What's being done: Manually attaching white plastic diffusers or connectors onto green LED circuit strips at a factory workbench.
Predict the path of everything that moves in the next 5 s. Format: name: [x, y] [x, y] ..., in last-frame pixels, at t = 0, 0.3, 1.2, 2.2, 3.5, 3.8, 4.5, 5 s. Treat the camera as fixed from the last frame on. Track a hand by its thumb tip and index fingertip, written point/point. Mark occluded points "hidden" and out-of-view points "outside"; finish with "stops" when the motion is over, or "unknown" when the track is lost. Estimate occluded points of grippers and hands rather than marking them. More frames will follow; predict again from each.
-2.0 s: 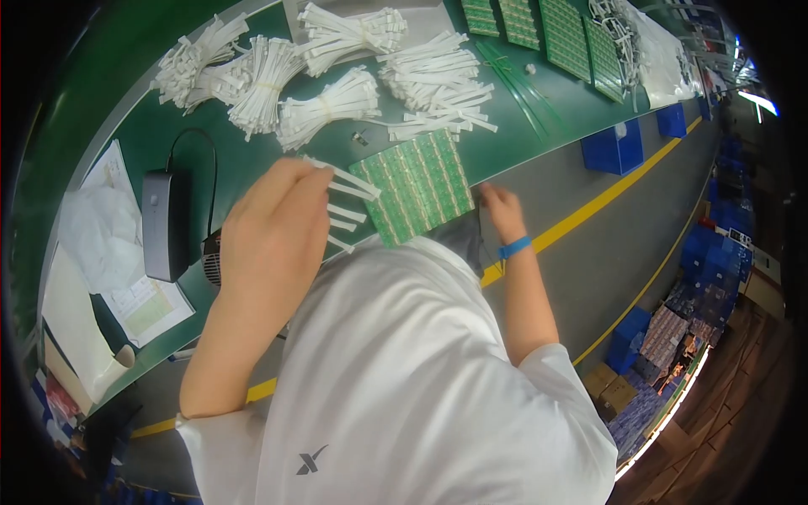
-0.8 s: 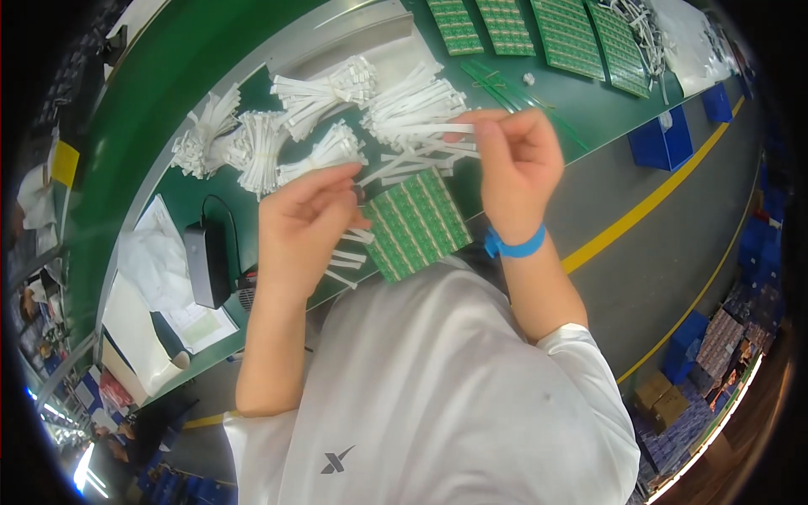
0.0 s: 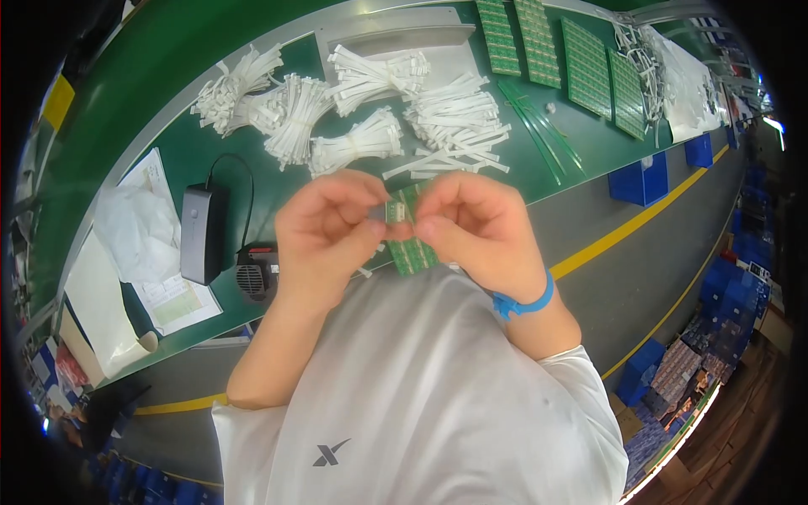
small circuit board piece: [380, 213] [402, 230] [425, 233] [435, 243] [456, 248] [457, 250] [460, 255] [465, 261]
single white ribbon cable: [423, 217] [430, 228] hidden [472, 241] [492, 243] [493, 243] [497, 249] [499, 254]
left hand: [379, 220]/[371, 191] [395, 248]/[390, 223] [412, 245]/[418, 226] [420, 251]/[429, 240] [440, 252]/[446, 244] [441, 253]/[451, 247] [442, 260]/[452, 250] [444, 269]/[458, 256]
right hand: [424, 224]/[429, 222] [432, 221]/[427, 229] [441, 226]/[445, 241] [453, 243]/[456, 247] [465, 244]/[470, 251] [465, 247]/[473, 252] [473, 253]/[475, 256] unknown

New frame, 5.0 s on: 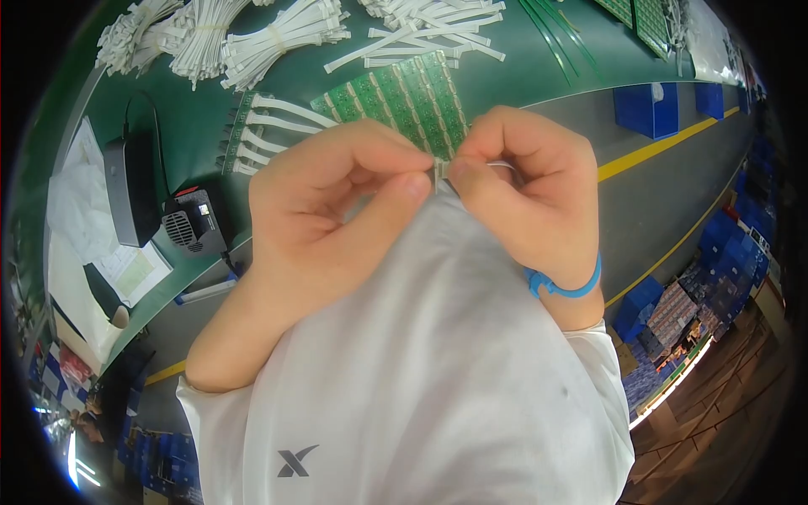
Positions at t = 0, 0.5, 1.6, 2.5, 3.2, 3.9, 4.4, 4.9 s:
small circuit board piece: [438, 172] [441, 178] [437, 186] [439, 203] [416, 150] hidden hidden hidden
single white ribbon cable: [495, 162] [499, 171] [496, 176] [495, 197] [467, 141] hidden hidden hidden
green circuit strip with five white cables: [256, 131] [256, 131] [256, 131] [256, 131] [256, 131] [256, 131] [273, 138] [288, 140]
narrow circuit strip with dark connectors: [229, 133] [229, 133] [229, 133] [229, 133] [229, 133] [232, 129] [235, 126] [248, 109]
left hand: [407, 184]/[427, 163] [413, 195]/[425, 177] [402, 205]/[421, 181] [411, 213]/[423, 202] [389, 161]/[398, 142] [341, 161]/[344, 120] [239, 159]/[224, 130] [249, 132]/[242, 120]

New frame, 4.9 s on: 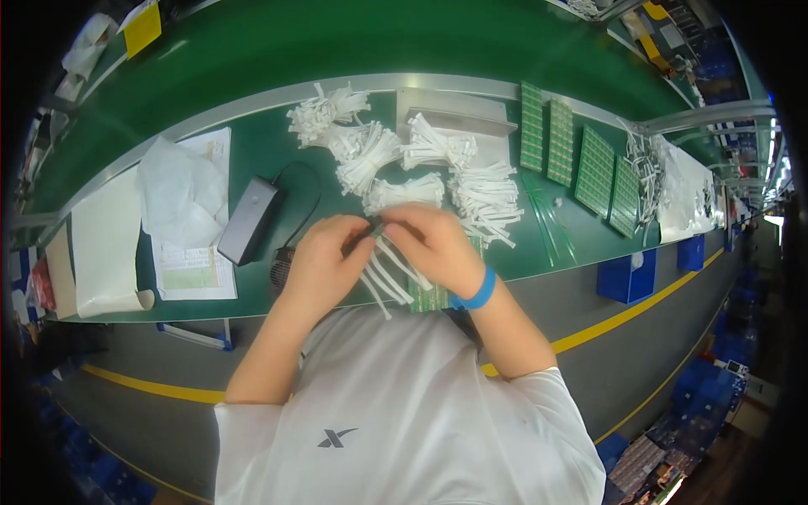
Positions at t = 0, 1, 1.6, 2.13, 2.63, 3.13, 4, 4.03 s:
green circuit strip with five white cables: [383, 258] [444, 266] [455, 263] [457, 266] [457, 272] [450, 281] [452, 257] [452, 257]
left hand: [368, 241]/[364, 231] [429, 233]/[429, 239] [451, 219]/[439, 235] [448, 216]/[439, 236] [442, 228]/[435, 243] [437, 249]/[429, 255] [446, 204]/[442, 225] [446, 204]/[442, 226]
right hand: [392, 232]/[389, 217] [446, 231]/[438, 231] [461, 225]/[453, 236] [465, 225]/[456, 240] [468, 230]/[452, 237] [453, 247]/[447, 240] [462, 215]/[455, 230] [463, 214]/[455, 230]

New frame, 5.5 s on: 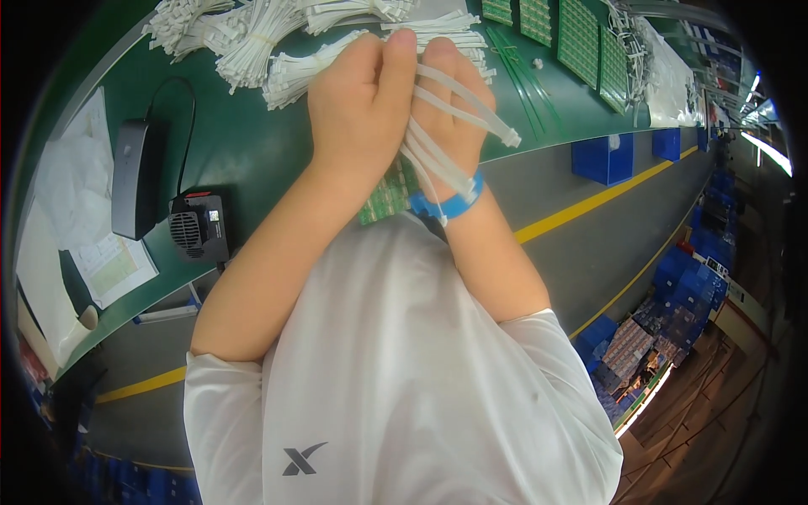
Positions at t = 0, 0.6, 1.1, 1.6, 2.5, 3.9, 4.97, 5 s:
green circuit strip with five white cables: [423, 120] [404, 117] [405, 109] [342, 115] [367, 150] [398, 245] [373, 261] [374, 265]
narrow circuit strip with dark connectors: hidden hidden hidden [445, 95] [491, 92] stops
left hand: [411, 39]/[388, 77] [384, 32]/[386, 78] [385, 26]/[386, 73] [324, 38]/[357, 86] [311, 96]/[352, 125] [380, 218]/[363, 239] [368, 227]/[348, 248] [369, 233]/[350, 253]
right hand: [431, 41]/[417, 83] [427, 42]/[410, 83] [426, 35]/[405, 81] [480, 41]/[430, 73] [443, 127]/[446, 97] [409, 204]/[405, 212] [376, 234]/[395, 244] [378, 240]/[397, 250]

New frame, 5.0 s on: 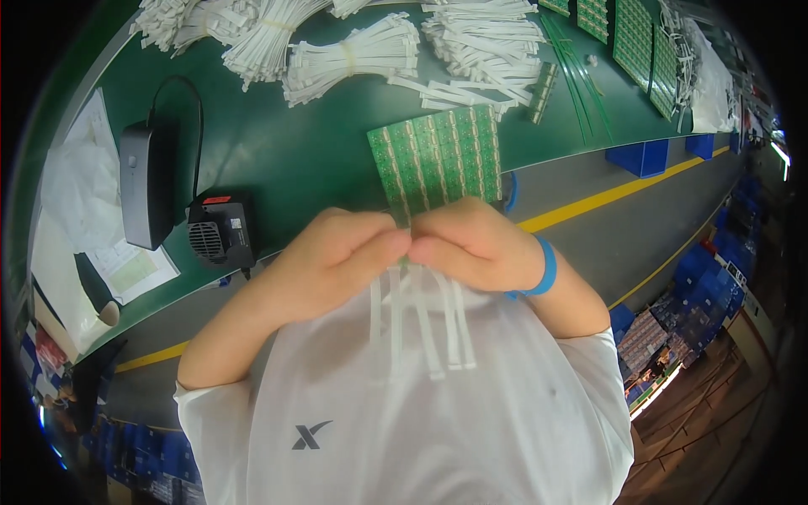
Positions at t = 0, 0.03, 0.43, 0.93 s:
green circuit strip with five white cables: [409, 278] [409, 283] [419, 297] [432, 304]
left hand: [404, 243]/[382, 259] [406, 251]/[384, 266] [414, 267]/[389, 279] [426, 268]/[419, 291]
right hand: [414, 252]/[432, 258] [415, 260]/[434, 264] [427, 275]/[438, 282] [450, 283]/[454, 295]

